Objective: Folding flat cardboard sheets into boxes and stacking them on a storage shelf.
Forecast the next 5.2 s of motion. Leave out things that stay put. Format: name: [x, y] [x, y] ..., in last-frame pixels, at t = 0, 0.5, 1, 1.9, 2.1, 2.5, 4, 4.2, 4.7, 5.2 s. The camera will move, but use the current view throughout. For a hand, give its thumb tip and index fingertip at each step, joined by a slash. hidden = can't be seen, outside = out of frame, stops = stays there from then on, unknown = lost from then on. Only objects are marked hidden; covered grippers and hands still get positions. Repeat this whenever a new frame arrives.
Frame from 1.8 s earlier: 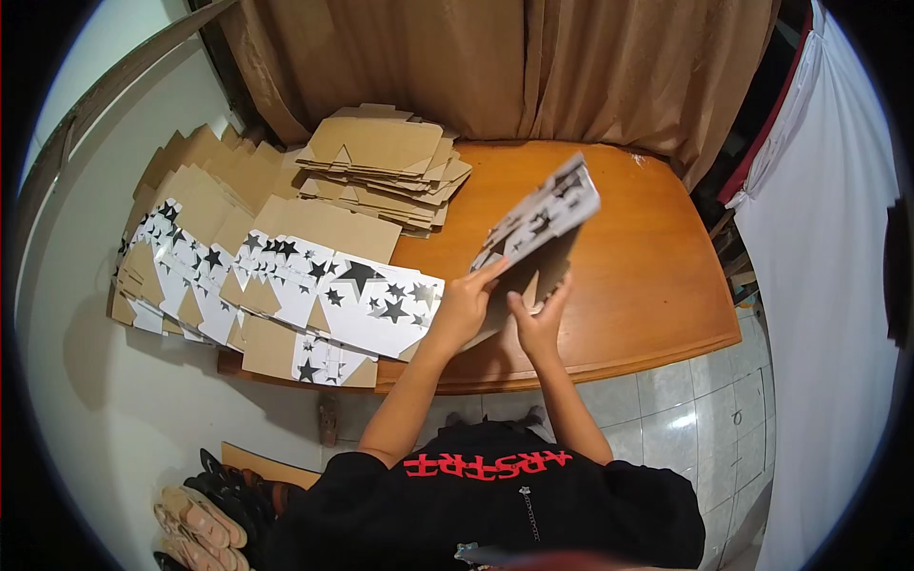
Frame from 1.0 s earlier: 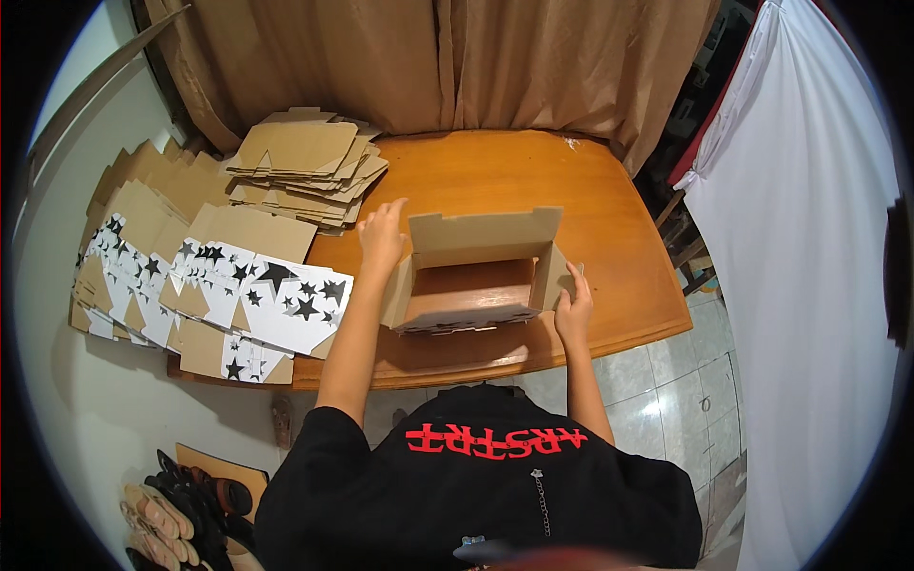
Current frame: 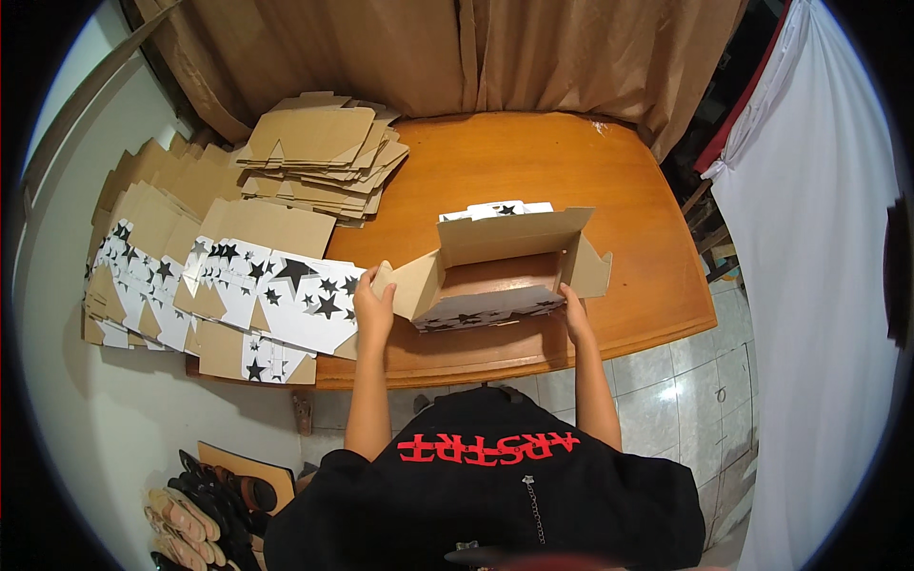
star-patterned cardboard box: [497, 274] [496, 273] [501, 270] [492, 280] [490, 281] stops
left hand: [395, 286]/[385, 277] [443, 319]/[402, 280] [437, 298]/[436, 284] [457, 329]/[417, 272] [449, 307]/[410, 268] [491, 320]/[463, 267] [497, 329]/[478, 283] [467, 313]/[448, 278] [414, 298]/[399, 274] [462, 317]/[454, 293]
right hand: [563, 282]/[552, 286] [581, 280]/[580, 278] [607, 289]/[632, 282] [567, 264]/[562, 236] [563, 288]/[553, 244] [564, 292]/[548, 252] [525, 284]/[548, 250] [523, 293]/[547, 253] [521, 285]/[549, 245] [514, 281]/[544, 239]

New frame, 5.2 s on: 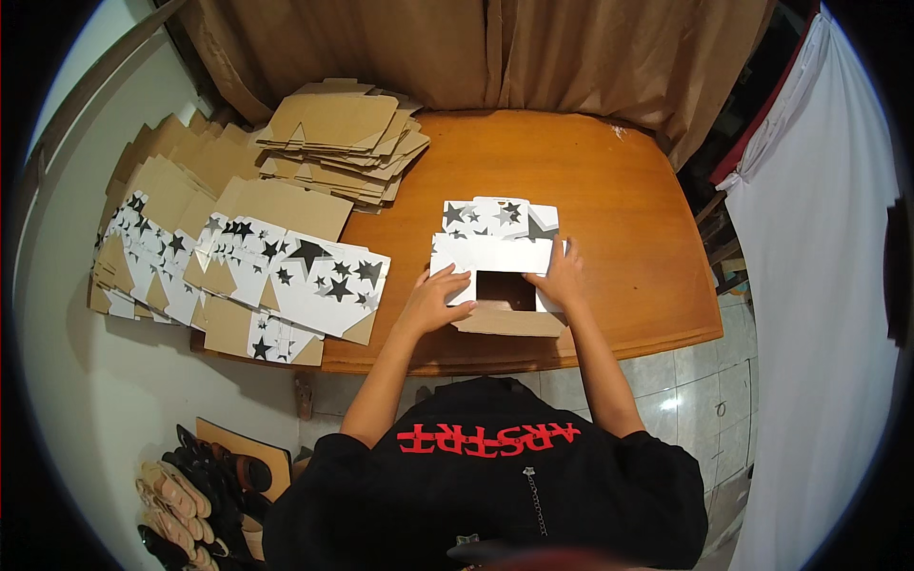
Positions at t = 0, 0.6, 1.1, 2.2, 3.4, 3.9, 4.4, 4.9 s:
star-patterned cardboard box: [497, 274] [497, 276] [496, 273] [497, 271] [487, 253] [441, 217] [459, 242] [477, 254]
left hand: [474, 307]/[467, 284] [475, 309]/[466, 286] [470, 339]/[470, 313] [480, 297]/[480, 288] [433, 282]/[421, 265] [454, 286]/[430, 258] [500, 336]/[515, 317] [415, 287]/[392, 263]
right hand: [527, 276]/[559, 238] [528, 276]/[560, 237] [527, 275]/[561, 237] [532, 277]/[558, 242] [541, 249]/[574, 235] [502, 240]/[507, 223] [510, 253]/[524, 237] [531, 246]/[548, 214]

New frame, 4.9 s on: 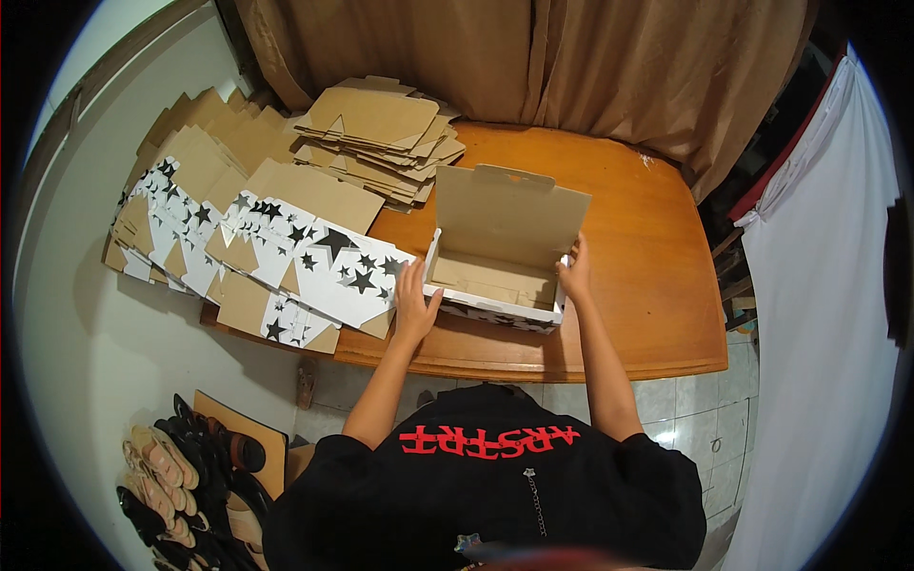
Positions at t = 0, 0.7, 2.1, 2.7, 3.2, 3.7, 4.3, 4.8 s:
star-patterned cardboard box: [500, 264] [493, 273] [494, 274] [493, 273] [495, 275] [473, 268] [467, 301] [329, 475]
left hand: [437, 289]/[417, 263] [477, 328]/[466, 307] [461, 304]/[456, 291] [482, 314]/[480, 303] [482, 311]/[481, 304] [458, 300]/[458, 295] [492, 360]/[447, 344] [423, 527]/[348, 533]
right hand: [552, 262]/[571, 233] [542, 303]/[549, 296] [525, 313]/[535, 297] [494, 310]/[497, 304] [494, 309]/[498, 305] [520, 268]/[535, 253] [516, 326]/[515, 313] [439, 479]/[404, 430]

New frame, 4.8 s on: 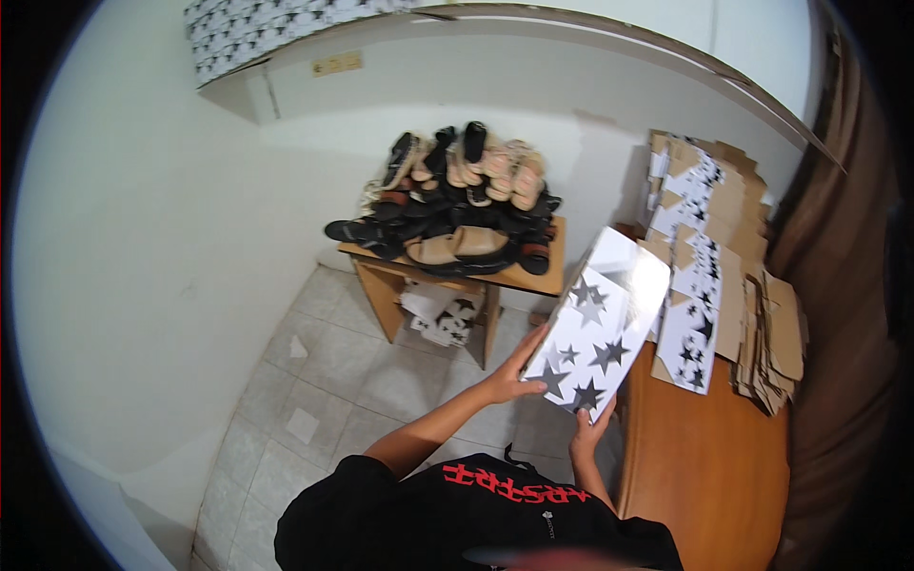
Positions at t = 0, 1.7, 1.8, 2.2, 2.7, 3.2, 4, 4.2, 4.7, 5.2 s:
star-patterned cardboard box: [597, 323] outside outside outside outside outside hidden hidden hidden hidden
left hand: [546, 391]/[544, 329] outside outside outside outside outside outside outside [657, 262]/[670, 263] [656, 353]/[657, 340]
right hand: [580, 411]/[609, 388] outside outside outside outside outside outside [544, 7]/[573, 10] [678, 298]/[696, 298] [657, 363]/[671, 369]

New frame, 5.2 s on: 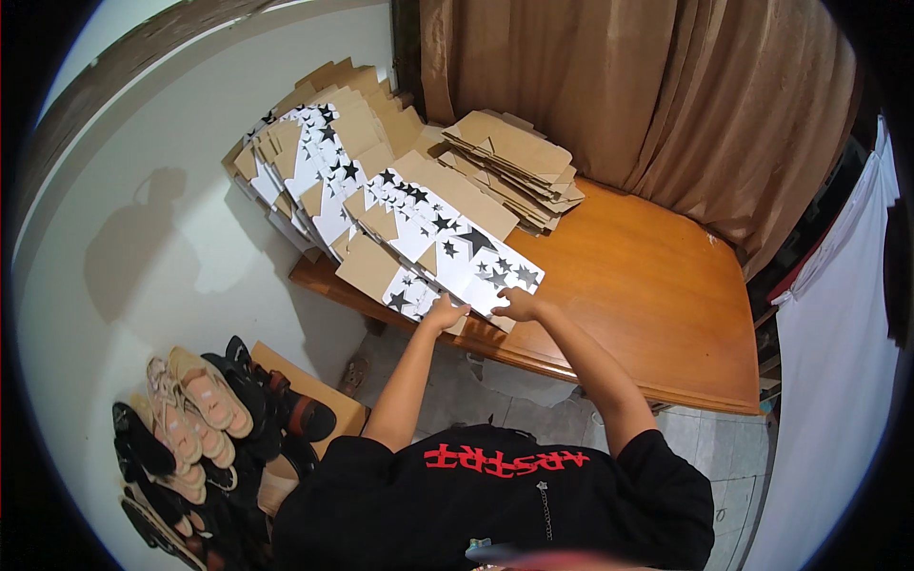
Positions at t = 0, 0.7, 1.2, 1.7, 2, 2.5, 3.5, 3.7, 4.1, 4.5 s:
star-patterned cardboard box: [450, 236] [440, 244] [444, 243] [508, 216] [575, 234] [652, 278] [648, 295] [638, 301] [630, 311] [629, 309]
left hand: [470, 311]/[449, 299] [470, 315]/[441, 295] [459, 299]/[440, 296] [526, 245]/[510, 228] [571, 247]/[566, 236] [631, 261]/[629, 258] [604, 310]/[588, 306] [592, 297]/[573, 305] [568, 306]/[557, 297] [562, 318]/[563, 303]
right hand: [488, 318]/[496, 300] [483, 327]/[482, 298] [513, 281]/[514, 277] [551, 291]/[552, 284] [583, 315]/[582, 305] [667, 287]/[691, 284] [696, 309]/[709, 290] [694, 317]/[703, 297] [687, 337]/[689, 334] [669, 325]/[693, 325]

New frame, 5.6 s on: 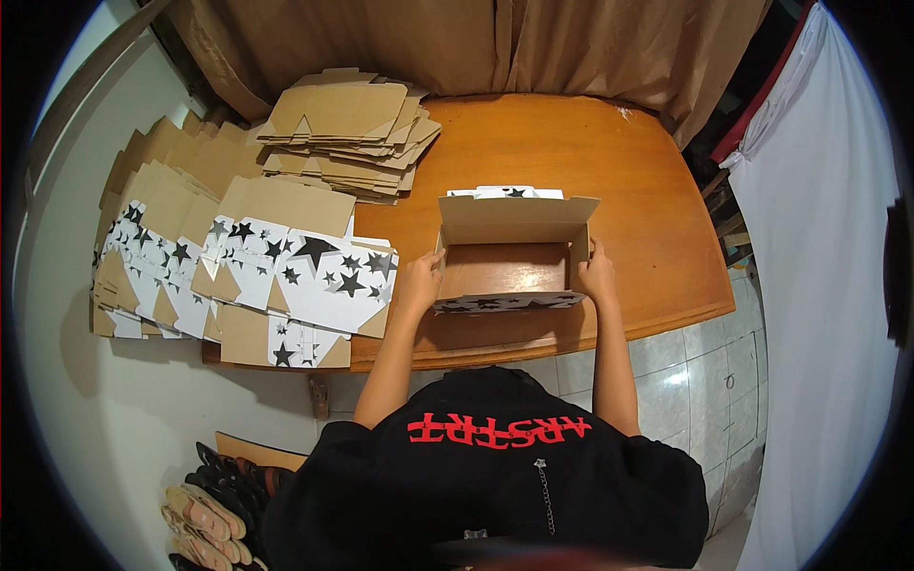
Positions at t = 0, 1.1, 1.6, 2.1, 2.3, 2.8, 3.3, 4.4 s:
left hand: [434, 273]/[443, 254] [441, 273]/[434, 263] [468, 295]/[437, 242] [475, 310]/[453, 245] [491, 320]/[464, 249] [490, 341]/[481, 260] [492, 336]/[477, 275] [480, 303]/[475, 277]
right hand: [585, 263]/[592, 238] [579, 259]/[593, 248] [583, 248]/[580, 215] [568, 271]/[578, 236] [612, 252]/[618, 254] [556, 272]/[566, 241] [541, 274]/[572, 237] [533, 267]/[575, 236]

